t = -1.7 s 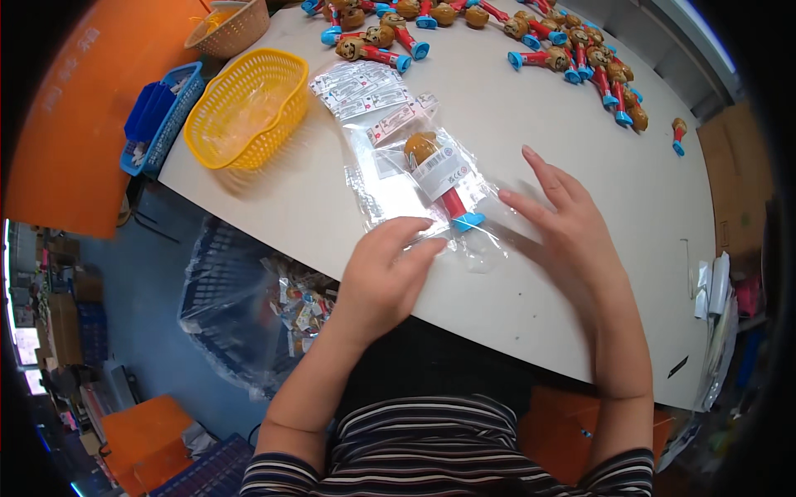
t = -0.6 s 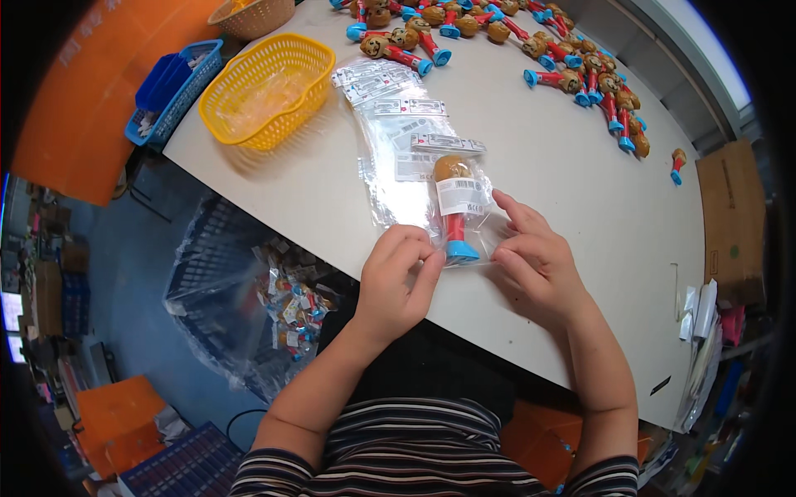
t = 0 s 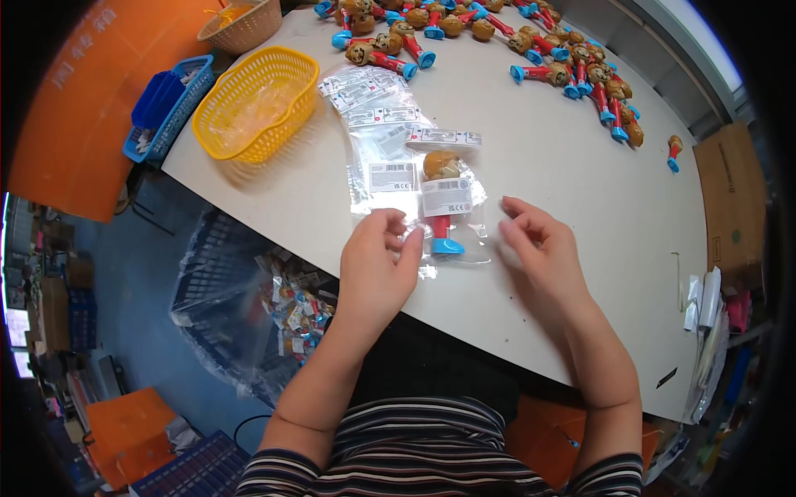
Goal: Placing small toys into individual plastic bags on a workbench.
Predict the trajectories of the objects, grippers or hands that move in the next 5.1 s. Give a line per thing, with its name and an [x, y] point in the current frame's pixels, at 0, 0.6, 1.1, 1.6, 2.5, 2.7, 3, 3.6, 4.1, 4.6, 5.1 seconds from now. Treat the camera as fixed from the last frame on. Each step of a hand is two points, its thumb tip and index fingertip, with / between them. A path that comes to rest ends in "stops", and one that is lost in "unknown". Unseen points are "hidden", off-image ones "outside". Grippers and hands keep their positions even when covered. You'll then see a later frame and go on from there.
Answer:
toy figure packed in a clear bag: [445, 201] [458, 178] [453, 194] [428, 207] [430, 206] [429, 207] [436, 201] [427, 214] [408, 231] [291, 308] hidden
left hand: [421, 239]/[402, 225] [465, 177]/[424, 154] [463, 189]/[455, 162] [423, 165]/[409, 153] [365, 171]/[399, 156] [336, 182]/[387, 148] [352, 174]/[397, 141] [428, 189]/[416, 170] [364, 215]/[385, 185] [288, 315]/[292, 313] [274, 288]/[266, 281]
right hand: [501, 234]/[505, 239] [488, 235]/[514, 194] [491, 241]/[503, 208] [473, 261]/[482, 222] [470, 260]/[478, 224] [477, 259]/[481, 221] [478, 257]/[478, 221] [465, 262]/[456, 247] [450, 282]/[446, 259] [449, 283]/[442, 267] [449, 284]/[445, 273]

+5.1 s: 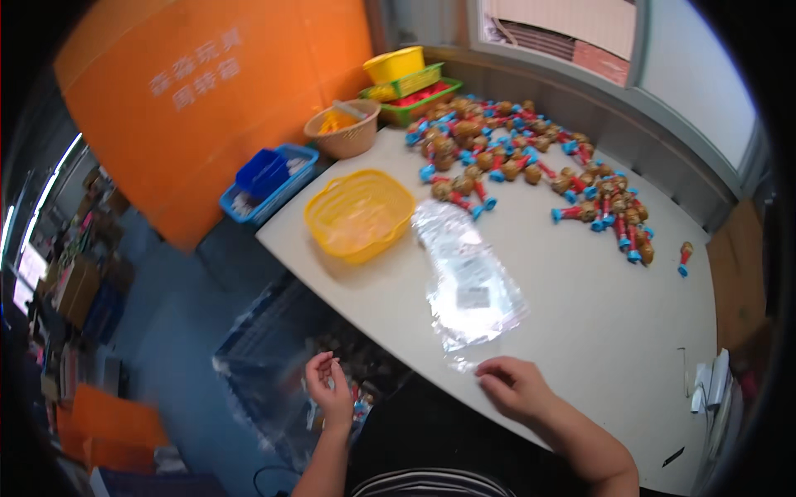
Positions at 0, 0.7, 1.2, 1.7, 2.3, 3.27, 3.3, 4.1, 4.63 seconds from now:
bunch of red and blue toy figures: [443, 147] [443, 147] [443, 147] [443, 147] [471, 159] [528, 187] stops
left hand: [340, 364]/[334, 357] [431, 319]/[413, 288] [418, 319]/[411, 292] [431, 102]/[415, 99] [470, 136]/[456, 132] [456, 304]/[450, 281] [454, 311]/[448, 288] [382, 175]/[382, 161] [384, 163]/[382, 163]
right hand: [487, 379]/[484, 372] [491, 166]/[499, 147] [502, 224]/[503, 196] [629, 295]/[644, 282] [628, 304]/[633, 293] [616, 293]/[616, 290] [615, 292]/[615, 288] [616, 297]/[615, 294] [622, 303]/[621, 301]

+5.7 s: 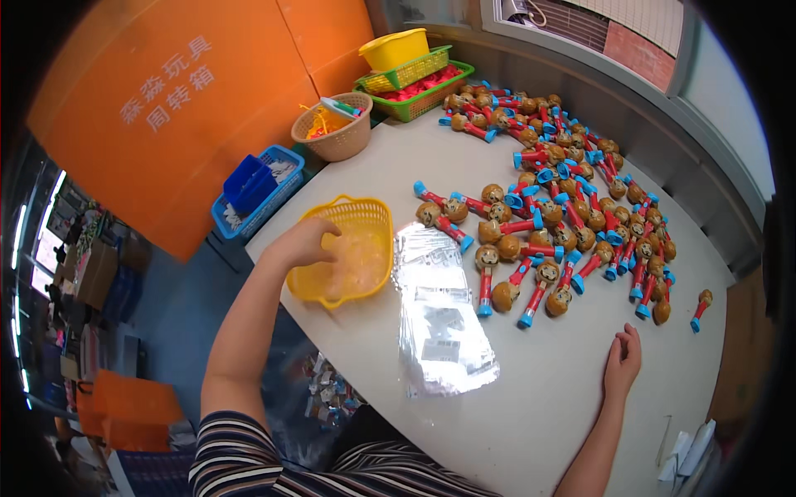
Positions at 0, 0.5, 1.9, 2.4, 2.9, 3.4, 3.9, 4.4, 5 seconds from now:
red toy figure with brown head and blue base: [539, 292] [539, 292] [539, 292] [539, 292] [539, 292] [539, 292] [540, 358] [487, 399] [491, 396]
clear plastic bag with label: hidden [442, 341] [448, 349] [454, 349] [453, 352] [447, 343] [437, 338] [430, 330] [434, 336]
left hand: [332, 246]/[332, 234] [381, 285]/[373, 272] [464, 399]/[461, 382] [477, 398]/[477, 384] [466, 392]/[467, 382] [461, 386]/[463, 382] [450, 376]/[451, 373] [454, 372]/[453, 368] [469, 375]/[467, 372]
right hand: [619, 342]/[619, 338] [614, 338]/[615, 331] [483, 384]/[491, 384] [485, 377]/[495, 386] [480, 386]/[486, 388] [532, 312]/[539, 320] [550, 370]/[550, 371] [510, 407]/[513, 391] [506, 402]/[511, 386]

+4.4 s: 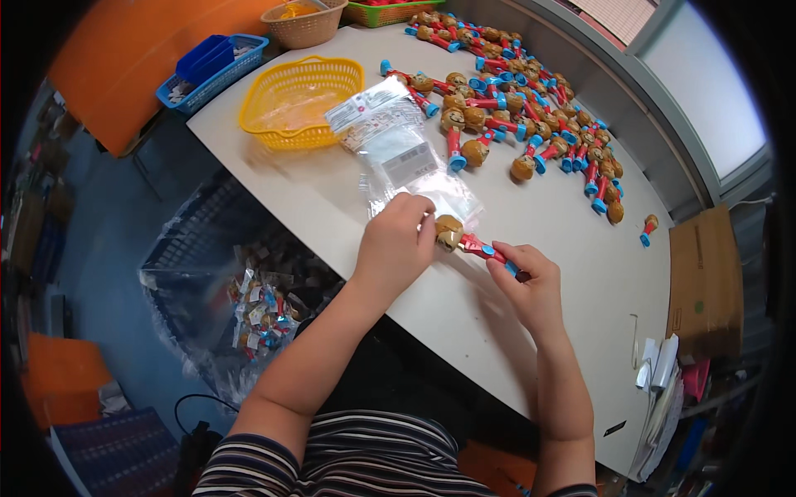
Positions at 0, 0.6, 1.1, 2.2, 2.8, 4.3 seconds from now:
red toy figure with brown head and blue base: [473, 244] [478, 236] [483, 243] [438, 214] [456, 217] [467, 217]
clear plastic bag with label: [405, 162] [415, 159] [437, 170] [420, 195] [455, 208] [462, 206]
left hand: [429, 218]/[429, 212] [450, 212]/[449, 207] [472, 220]/[478, 211] [462, 253]/[462, 245] [468, 282]/[469, 274] [439, 289]/[433, 281]
right hand: [495, 261]/[493, 247] [488, 256]/[492, 236] [493, 246]/[482, 241] [473, 269]/[482, 251] [464, 271]/[488, 237] [481, 266]/[478, 264]

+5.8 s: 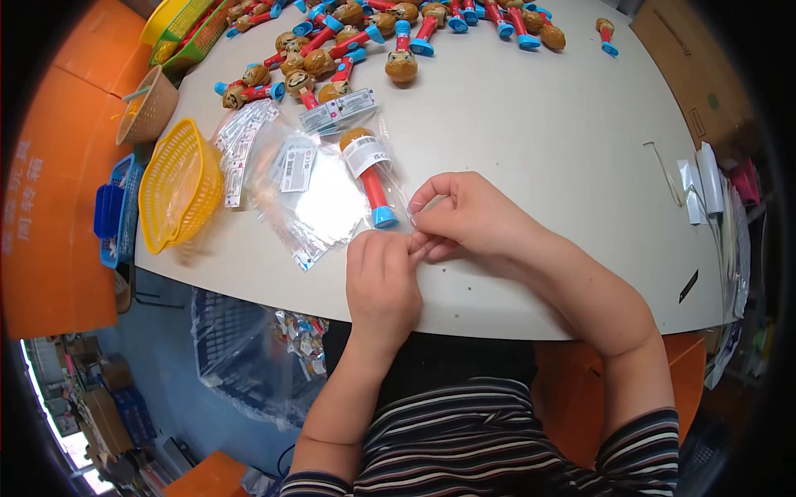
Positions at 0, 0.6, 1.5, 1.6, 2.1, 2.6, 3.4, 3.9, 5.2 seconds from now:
red toy figure with brown head and blue base: [369, 178] [386, 159] [382, 160] [378, 158] [396, 172] [378, 165] [382, 169] [381, 168] [383, 191]
clear plastic bag with label: [366, 164] [384, 148] [377, 148] [375, 147] [390, 159] [372, 158] [377, 165] [377, 161] [377, 182]
left hand: [416, 248]/[410, 247] [146, 206]/[157, 199] [399, 221]/[380, 199] [385, 220]/[375, 213] [404, 223]/[394, 221] [398, 236]/[389, 232] [381, 260]/[368, 230] [382, 248]/[392, 232] [366, 242]/[369, 250]
right hand: [418, 219]/[417, 215] [433, 207]/[429, 199] [441, 195]/[436, 184] [445, 194]/[440, 183] [425, 231]/[422, 157] [415, 212]/[414, 163] [445, 227]/[425, 176] [445, 236]/[434, 226] [427, 214]/[443, 228]

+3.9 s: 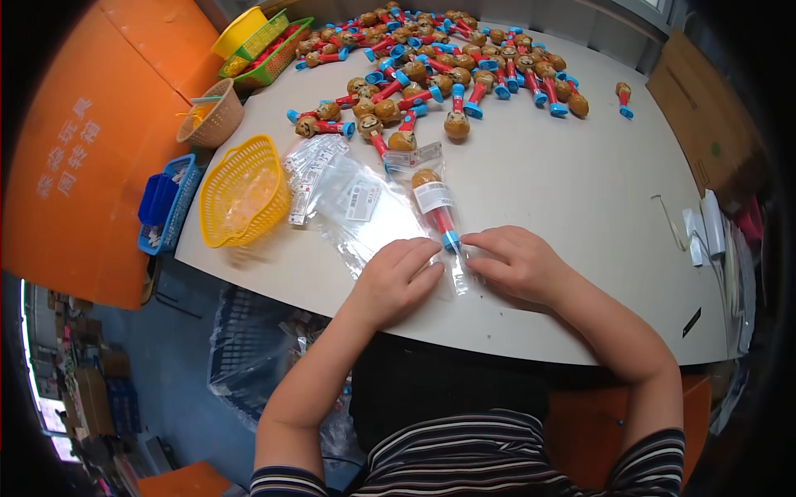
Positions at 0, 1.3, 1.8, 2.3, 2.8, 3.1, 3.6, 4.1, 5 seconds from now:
red toy figure with brown head and blue base: [437, 209] [436, 228] [452, 249] [288, 349] hidden hidden hidden hidden hidden
clear plastic bag with label: [434, 203] [432, 220] [449, 239] [287, 347] hidden hidden hidden hidden hidden
red toy figure with brown head and blue base: [405, 133] [405, 133] [405, 133] [405, 133] [405, 133] [405, 133] [405, 133] [413, 139] [457, 218]
clear plastic bag with label: [366, 209] [366, 209] [366, 209] [366, 209] [368, 194] [364, 206] [373, 216] [369, 208] [348, 198]
left hand: [431, 275]/[443, 261] [418, 268]/[418, 276] [449, 259]/[414, 233] [288, 369]/[272, 368] [398, 221]/[381, 206] [390, 236]/[383, 231] [412, 251]/[404, 237] [393, 254]/[395, 246] [417, 218]/[413, 215]
right hand: [484, 270]/[476, 260] [472, 249]/[484, 261] [481, 279]/[496, 284] [451, 243]/[456, 255] [439, 221]/[443, 222] [422, 209]/[421, 225] [408, 231]/[418, 244] [426, 132]/[412, 121] [470, 227]/[469, 218]

